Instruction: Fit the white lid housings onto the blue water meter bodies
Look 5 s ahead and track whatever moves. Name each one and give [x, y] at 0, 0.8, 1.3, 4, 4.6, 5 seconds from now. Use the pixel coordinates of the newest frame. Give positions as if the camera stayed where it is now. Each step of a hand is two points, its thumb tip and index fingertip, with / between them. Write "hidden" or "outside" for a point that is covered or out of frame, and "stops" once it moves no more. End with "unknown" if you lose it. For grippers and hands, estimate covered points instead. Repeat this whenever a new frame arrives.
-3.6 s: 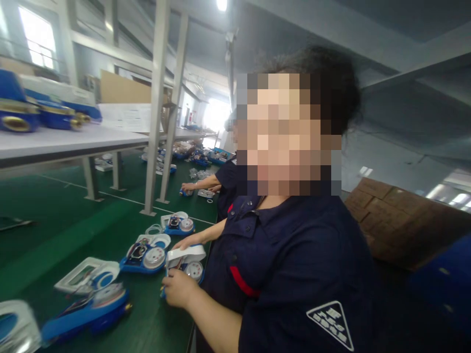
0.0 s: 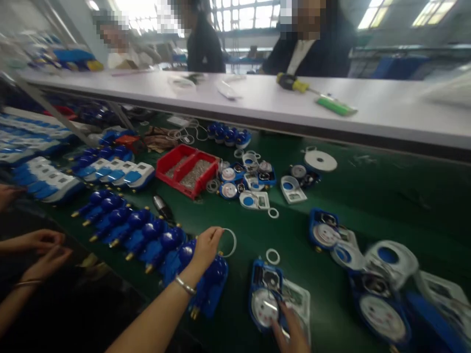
white lid housing: [297, 302] [297, 302] [297, 302] [316, 331] [299, 316] [296, 307]
large translucent sealing ring: [226, 242] [266, 313] [266, 311] hidden hidden hidden
left hand: [221, 227]/[223, 232] [262, 295]/[261, 296] [257, 286]/[254, 281] [294, 329]/[292, 325] [265, 292]/[267, 297] [272, 299]/[271, 267]

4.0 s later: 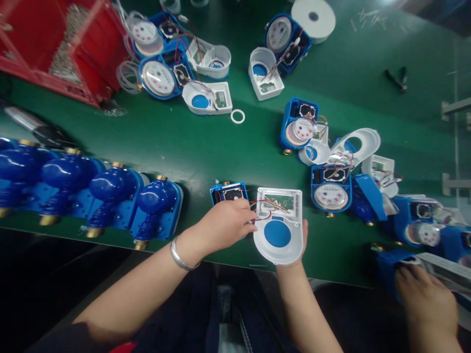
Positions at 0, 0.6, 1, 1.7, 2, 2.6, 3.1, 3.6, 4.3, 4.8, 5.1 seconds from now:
blue water meter body: [230, 201] [228, 207] [229, 209] [227, 208] [226, 207] [215, 210] [209, 206] [212, 198] [212, 249] [211, 309] [207, 231]
white lid housing: [279, 226] [263, 219] [260, 215] [253, 211] [250, 208] [233, 203] [232, 200] [232, 197] [227, 224] [213, 260] hidden
left hand: [256, 230]/[255, 225] [227, 204]/[229, 207] [235, 207]/[233, 178] [239, 201]/[236, 200] [233, 190]/[230, 195] [226, 189]/[228, 195] [220, 189]/[221, 184] [231, 195]/[224, 182] unknown
right hand: [301, 219]/[274, 206] [283, 211]/[266, 193] [267, 213]/[264, 188] [258, 211]/[257, 186] [255, 210]/[257, 187] [234, 215]/[242, 191] [230, 213]/[240, 190] [226, 212]/[236, 191] [247, 199]/[245, 193] [246, 252]/[227, 225] [216, 232]/[219, 219]

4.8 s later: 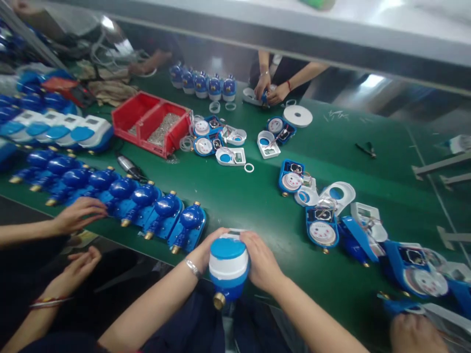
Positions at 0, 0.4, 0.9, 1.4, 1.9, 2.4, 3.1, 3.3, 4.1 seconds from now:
blue water meter body: [227, 284] [223, 245] [211, 235] stops
blue water meter body: [208, 145] [208, 145] [210, 145] [225, 160] [244, 198] [248, 219] [252, 245] [252, 244] [251, 248]
white lid housing: [230, 156] [230, 156] [230, 156] [242, 166] [259, 179] [260, 194] [272, 228] stops
large translucent sealing ring: hidden hidden hidden hidden hidden [221, 162] [254, 257] stops
small white gasket ring: [249, 168] [249, 168] [249, 168] [256, 169] [264, 199] stops
left hand: [231, 227]/[235, 238] [211, 234]/[210, 234] [209, 156]/[210, 144] [222, 165]/[219, 155] [188, 139]/[184, 140] [215, 152]/[217, 158] [252, 245]/[253, 247] [252, 245]/[253, 247] [251, 225]/[248, 225]
right hand: [250, 261]/[238, 238] [228, 249]/[230, 241] [216, 249]/[219, 252] [245, 201]/[247, 198] [243, 203]/[250, 189] [245, 229]/[254, 215] [265, 259]/[261, 252] [265, 259]/[261, 252] [274, 249]/[268, 247]

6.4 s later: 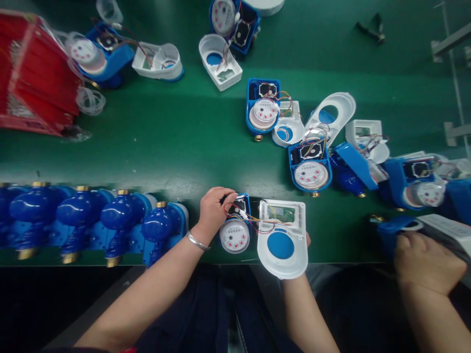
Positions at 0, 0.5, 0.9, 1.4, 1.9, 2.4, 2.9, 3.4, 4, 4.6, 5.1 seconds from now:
blue water meter body: [235, 225] [229, 220] [222, 215] [224, 218] [223, 218] [230, 218] [231, 219] [221, 222] [215, 222] [219, 215] [225, 273]
white lid housing: [282, 237] [276, 233] [260, 238] [253, 233] [252, 225] [253, 221] [254, 221] [240, 216] [236, 215] [238, 210] [230, 235]
left hand: [235, 193]/[235, 194] [233, 223]/[226, 201] [248, 232]/[230, 199] [238, 224]/[236, 220] [232, 205]/[234, 205] [234, 215]/[236, 205] [241, 208]/[237, 201] [231, 198]/[231, 204] [220, 207]/[224, 190] [232, 212]/[219, 189] [228, 206]/[235, 206]
right hand: [304, 224]/[269, 217] [300, 223]/[270, 211] [276, 235]/[265, 207] [264, 231]/[263, 204] [257, 228]/[260, 200] [257, 225]/[263, 198] [258, 224]/[264, 199] [239, 224]/[248, 199] [230, 225]/[239, 201] [227, 235]/[238, 207] [245, 211]/[242, 204]

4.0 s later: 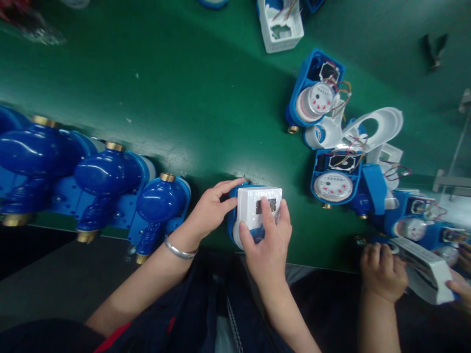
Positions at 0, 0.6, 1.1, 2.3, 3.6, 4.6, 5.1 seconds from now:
blue water meter body: [235, 218] [241, 210] [240, 279] outside [215, 228] stops
white lid housing: [258, 214] [259, 208] [250, 237] [234, 274] hidden hidden hidden
blue water meter body: [315, 89] [315, 89] [315, 89] [315, 89] hidden [264, 191] [266, 192]
white lid housing: [324, 129] [324, 129] [324, 129] [324, 129] hidden [294, 206] [298, 208]
large translucent sealing ring: hidden hidden hidden hidden hidden [246, 192] [266, 210]
left hand: [239, 199]/[246, 181] [254, 209]/[238, 177] [253, 201]/[257, 203] [240, 225]/[246, 224] outside [245, 209]/[250, 207] [268, 221]/[270, 211]
right hand: [247, 222]/[264, 198] [237, 230]/[260, 204] [286, 218]/[279, 207] [277, 286]/[253, 276] unknown

